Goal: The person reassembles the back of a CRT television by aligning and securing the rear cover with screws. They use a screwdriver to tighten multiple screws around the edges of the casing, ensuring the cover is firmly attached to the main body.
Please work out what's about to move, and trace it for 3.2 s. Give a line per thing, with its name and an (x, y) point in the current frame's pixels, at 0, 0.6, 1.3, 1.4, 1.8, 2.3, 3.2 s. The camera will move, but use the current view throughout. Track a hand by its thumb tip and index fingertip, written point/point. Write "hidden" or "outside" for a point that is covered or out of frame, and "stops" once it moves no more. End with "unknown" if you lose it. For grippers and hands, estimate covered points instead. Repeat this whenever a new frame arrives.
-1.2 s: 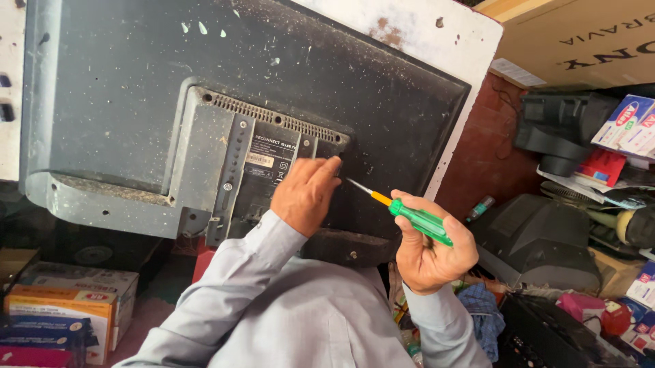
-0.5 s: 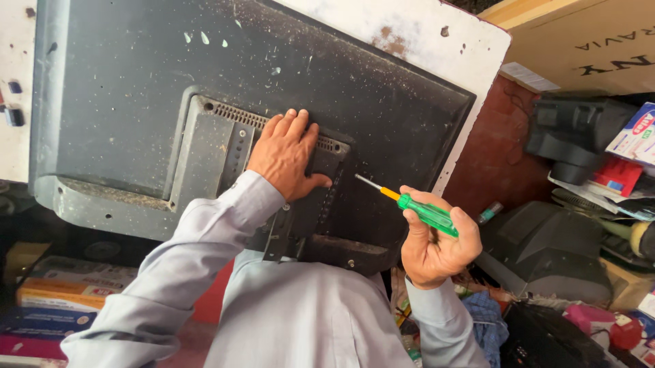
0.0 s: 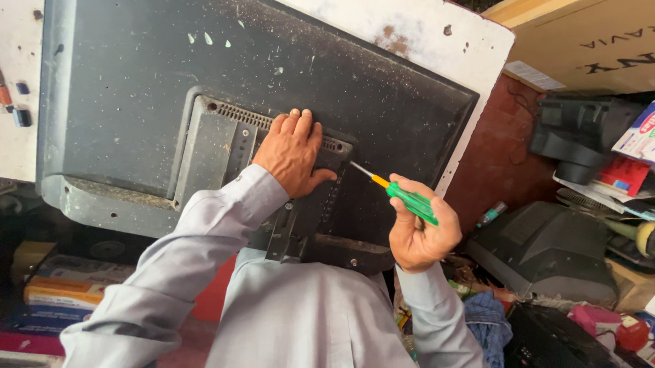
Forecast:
green-handled screwdriver with yellow collar: (396, 191) (389, 183) (367, 168) (365, 167) (359, 164) stops
left hand: (334, 180)/(315, 121) (317, 183)/(313, 129) stops
right hand: (395, 200)/(438, 199) (387, 192)/(425, 188) (364, 174)/(385, 169) (362, 173)/(383, 170) (353, 172)/(375, 160) (357, 180)/(379, 182) (357, 180)/(376, 183)

